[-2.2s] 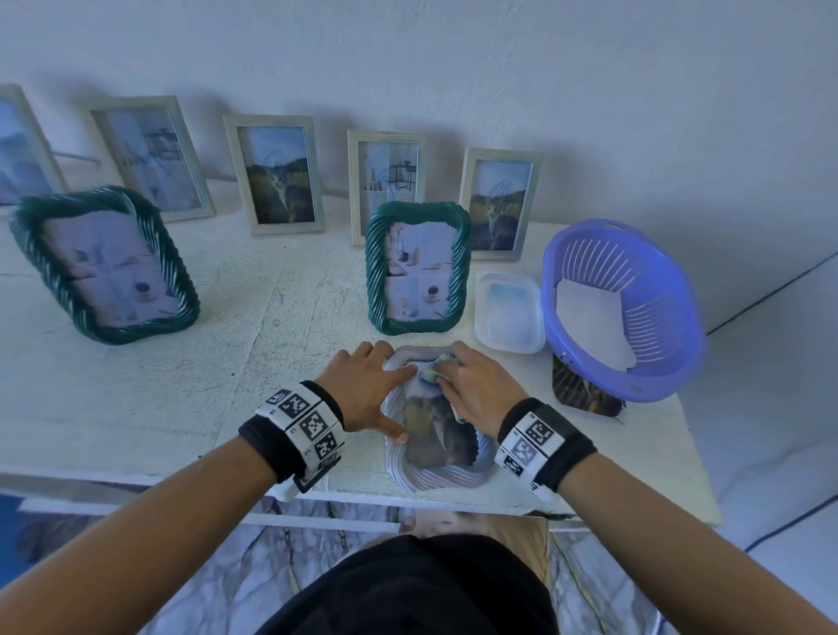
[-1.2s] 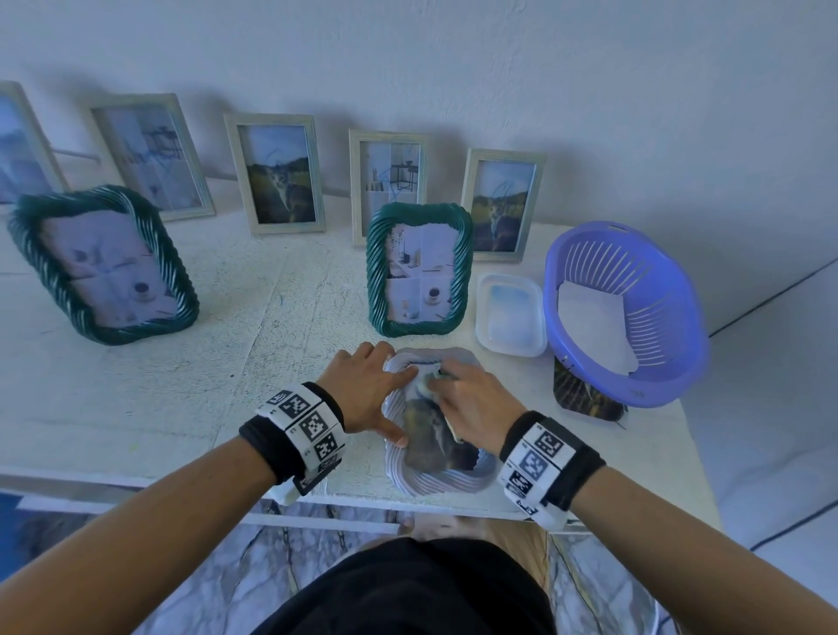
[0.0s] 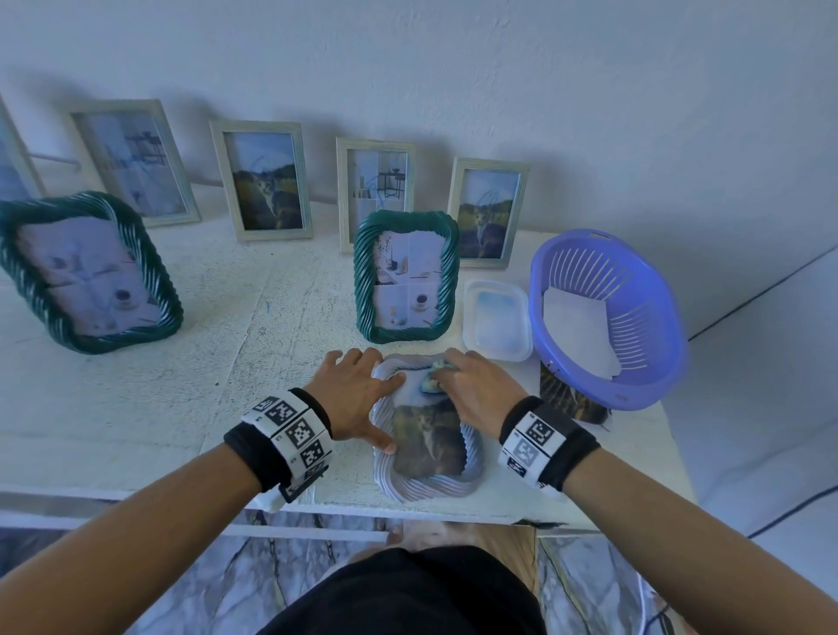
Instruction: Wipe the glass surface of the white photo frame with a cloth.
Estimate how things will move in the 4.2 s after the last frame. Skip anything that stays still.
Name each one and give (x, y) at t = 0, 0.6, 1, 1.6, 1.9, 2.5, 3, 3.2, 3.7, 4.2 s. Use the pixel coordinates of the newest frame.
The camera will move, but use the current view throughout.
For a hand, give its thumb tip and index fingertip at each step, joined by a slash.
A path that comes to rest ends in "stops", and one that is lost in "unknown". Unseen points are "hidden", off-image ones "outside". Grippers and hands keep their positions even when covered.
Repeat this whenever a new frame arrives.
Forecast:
green and blue cloth: (435, 380) (428, 408) (430, 394) (426, 398) (440, 466) (437, 463) (420, 380) (408, 401) (459, 389) (498, 299)
right hand: (454, 391)/(435, 385) (446, 426)/(431, 426) (460, 404)/(447, 404) (459, 414)/(443, 412) (458, 469)/(454, 478) (454, 467)/(442, 463) (443, 397)/(432, 394) (421, 411)/(413, 413) (459, 388)/(452, 394) (482, 326)/(488, 299)

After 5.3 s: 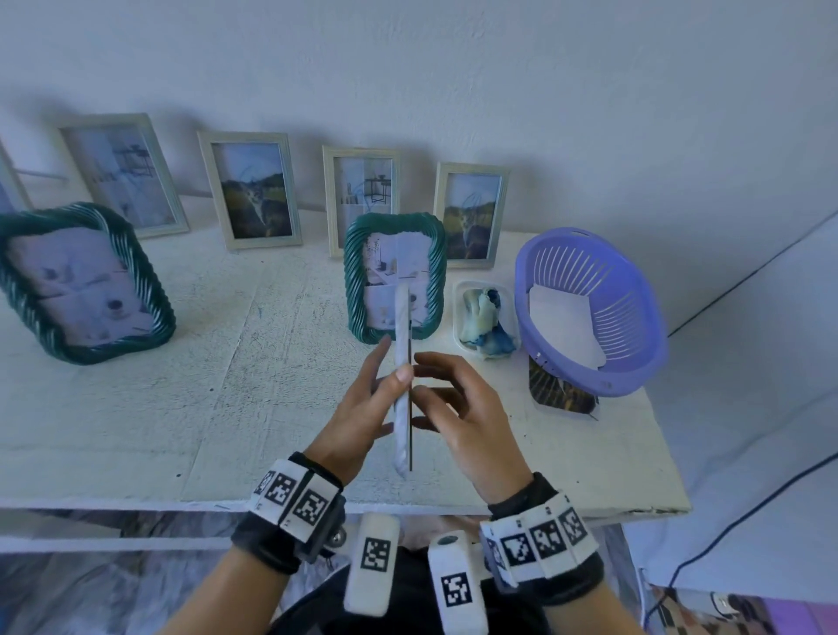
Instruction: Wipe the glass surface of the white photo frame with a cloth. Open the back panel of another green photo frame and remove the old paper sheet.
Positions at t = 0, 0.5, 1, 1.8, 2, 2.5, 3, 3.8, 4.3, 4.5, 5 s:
white rope-edged photo frame: (403, 380) (385, 372) (405, 376) (270, 288) (270, 273) stops
green rope-edged photo frame: (79, 283) (79, 283) (79, 283) (79, 283) (79, 283) (79, 283) (76, 280) (207, 333) (383, 393) (386, 385) (396, 381)
paper sheet with printed collage: (80, 285) (80, 285) (80, 285) (80, 285) (80, 285) (80, 285) (79, 277) (213, 336) (381, 388) (383, 375) hidden
left hand: (419, 365)/(401, 336) (395, 356)/(379, 318) (352, 342)/(343, 322) (178, 215)/(225, 253) (182, 212)/(219, 256) (200, 217)/(232, 257) (127, 274)/(136, 271) (124, 336)/(120, 312) (391, 395)/(328, 338) (418, 390)/(358, 325) (363, 375)/(353, 362)
right hand: (417, 382)/(413, 361) (439, 378)/(440, 363) (468, 331)/(420, 348) (321, 278)/(329, 239) (313, 274)/(323, 227) (310, 284)/(321, 238) (224, 271)/(218, 245) (256, 301)/(255, 303) (419, 376)/(416, 369) (424, 361)/(409, 355) (459, 355)/(443, 359)

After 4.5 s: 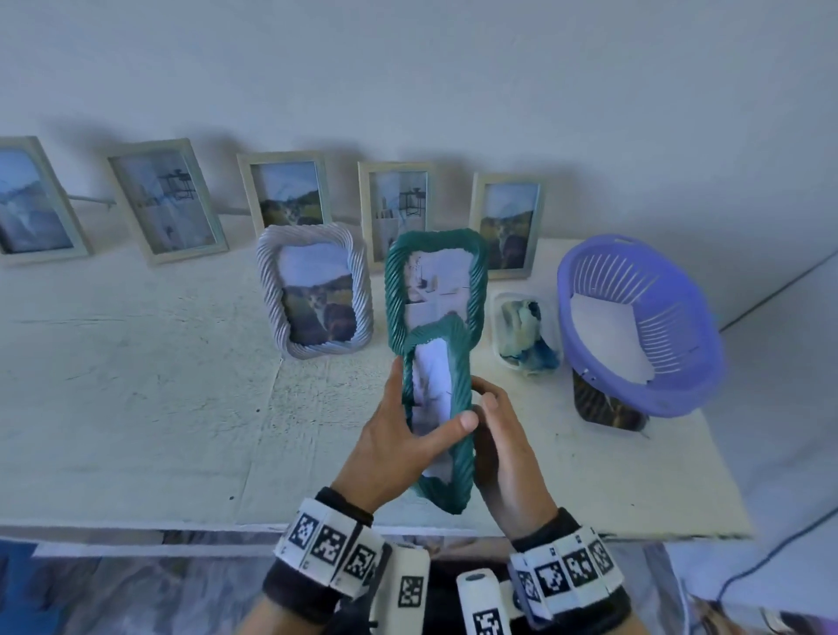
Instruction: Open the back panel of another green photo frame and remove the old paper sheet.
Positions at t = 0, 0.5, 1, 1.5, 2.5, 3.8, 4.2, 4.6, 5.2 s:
green rope-edged photo frame: (439, 412) (447, 407) (448, 443) stops
brown cardboard back panel: hidden (450, 410) (449, 443) stops
left hand: (476, 422)/(405, 348) (418, 405)/(402, 388) (393, 436)/(391, 430) (392, 436)/(389, 431) (413, 373)/(389, 372) (453, 470)/(409, 404) (429, 488)/(404, 406) (417, 487)/(409, 413) (404, 482)/(409, 428)
right hand: (479, 390)/(458, 379) (508, 378)/(490, 381) (489, 409)/(487, 385) (493, 421)/(485, 395) (453, 470)/(451, 441) (507, 487)/(501, 490) (493, 493)/(462, 458) (493, 488)/(461, 458) (421, 476)/(451, 447)

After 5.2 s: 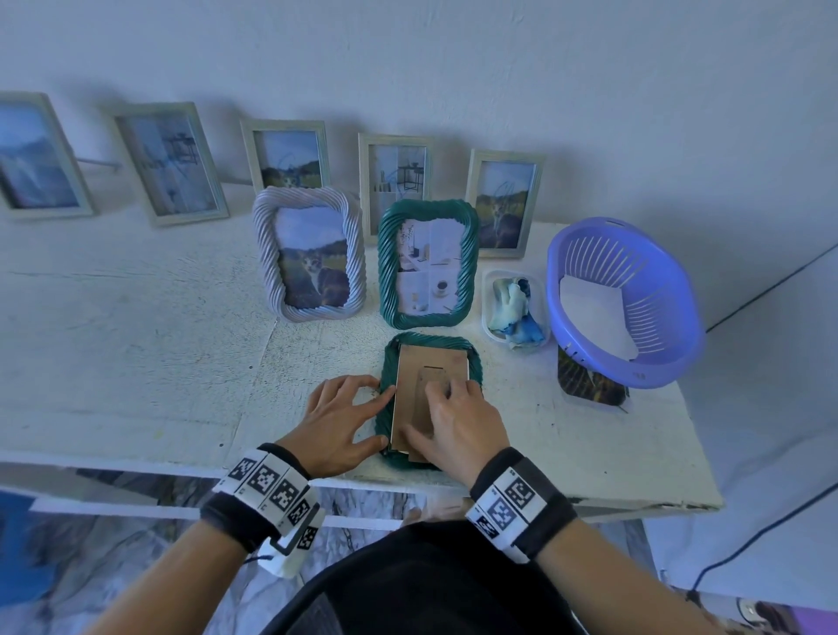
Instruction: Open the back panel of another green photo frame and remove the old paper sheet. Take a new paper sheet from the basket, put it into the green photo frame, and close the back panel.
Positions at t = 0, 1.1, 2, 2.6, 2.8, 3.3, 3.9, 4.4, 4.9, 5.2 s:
brown cardboard back panel: (429, 402) (514, 408) (516, 415) stops
paper sheet with printed collage: hidden (425, 401) (425, 401) (426, 382) (430, 375) (529, 385) (584, 421) (594, 395) stops
left hand: (387, 437)/(395, 390) (380, 437)/(388, 388) (378, 439)/(388, 388) (379, 439)/(387, 390) (379, 438)/(387, 388) (378, 433)/(384, 378) (551, 345)/(567, 315) (576, 322)/(577, 308) (572, 343)/(567, 318) (567, 340)/(564, 318)
right hand: (403, 433)/(434, 409) (497, 418)/(501, 408) (409, 456)/(427, 432) (440, 427)/(427, 411) (451, 419)/(424, 359) (565, 424)/(547, 385) (620, 479)/(605, 441) (623, 422)/(609, 396) (673, 410)/(662, 401) (696, 288)/(690, 274)

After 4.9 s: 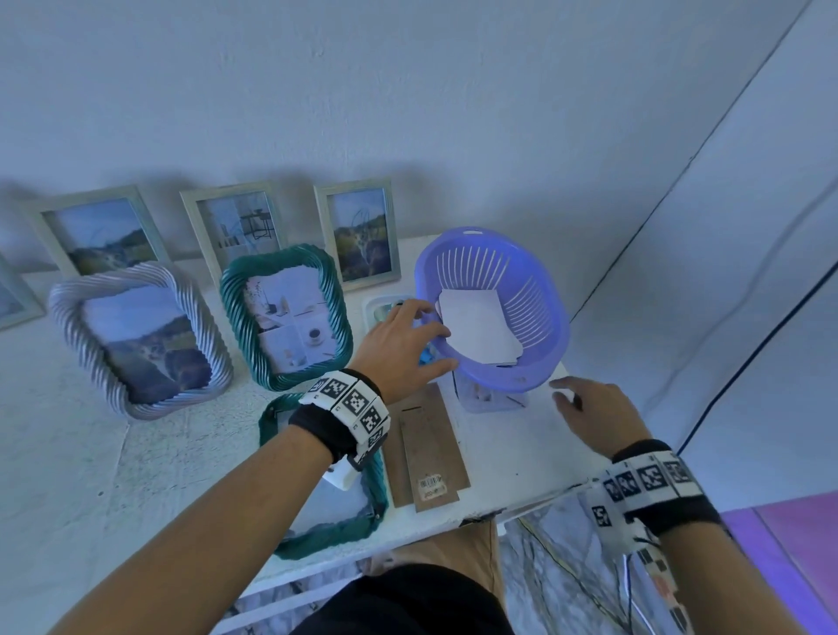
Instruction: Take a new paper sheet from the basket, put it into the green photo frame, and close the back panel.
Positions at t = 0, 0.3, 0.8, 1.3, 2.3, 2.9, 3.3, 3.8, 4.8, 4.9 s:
brown cardboard back panel: (423, 448) (423, 448) (423, 448) (423, 448) (423, 448) (423, 448) (423, 448) (419, 442) (334, 470) (330, 469)
white rounded paper sheet: (479, 326) (479, 326) (474, 329) (470, 304) (291, 443) (281, 479) (280, 487) (237, 505) (237, 505) hidden
left hand: (452, 361)/(444, 335) (447, 359)/(441, 336) (444, 357)/(439, 337) (441, 358)/(441, 330) (268, 438)/(269, 436) (275, 468)/(268, 464) (275, 465)/(273, 448) (264, 463)/(263, 449) (272, 470)/(273, 452) (272, 472)/(274, 452)
right hand: (559, 395)/(550, 387) (542, 281)/(537, 268) (474, 328)/(471, 308) (476, 263)/(463, 258) (348, 416)/(354, 405) (345, 438)/(362, 426) (344, 442)/(349, 423) (372, 419)/(392, 402) (302, 476)/(347, 427) (298, 474)/(343, 427)

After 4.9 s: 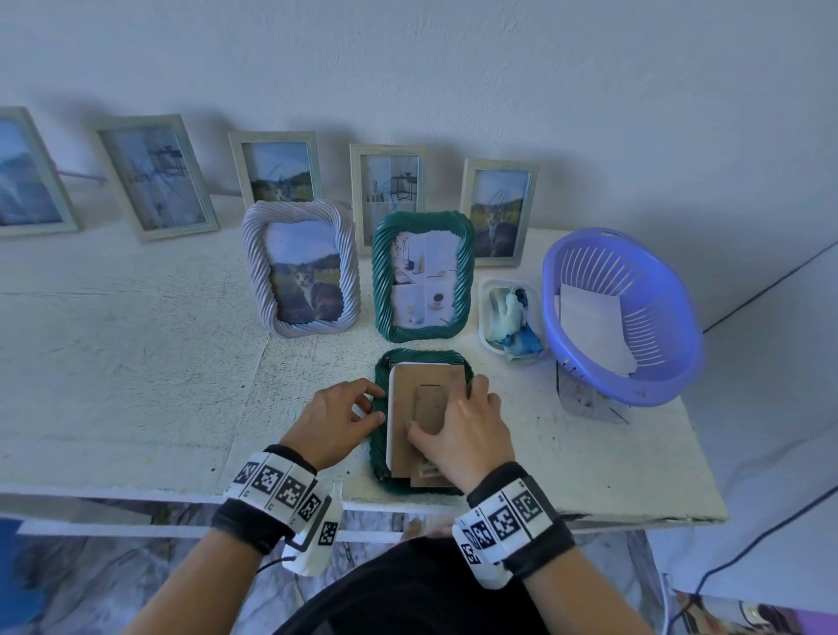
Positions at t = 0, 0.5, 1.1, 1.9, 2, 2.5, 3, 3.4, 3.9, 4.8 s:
left hand: (382, 411)/(384, 394) (384, 415)/(386, 397) (395, 422)/(397, 393) (424, 462)/(430, 435) (422, 460)/(430, 432) (423, 465)/(426, 438) (424, 464)/(428, 437) (424, 465)/(427, 436) (424, 464)/(429, 436) (377, 483)/(380, 477)
right hand: (407, 419)/(449, 389) (401, 422)/(445, 385) (449, 421)/(462, 420) (467, 474)/(474, 466) (466, 474)/(471, 467) (467, 495)/(490, 489) (463, 469)/(479, 463) (465, 472)/(473, 468) (468, 479)/(477, 481) (429, 506)/(427, 458)

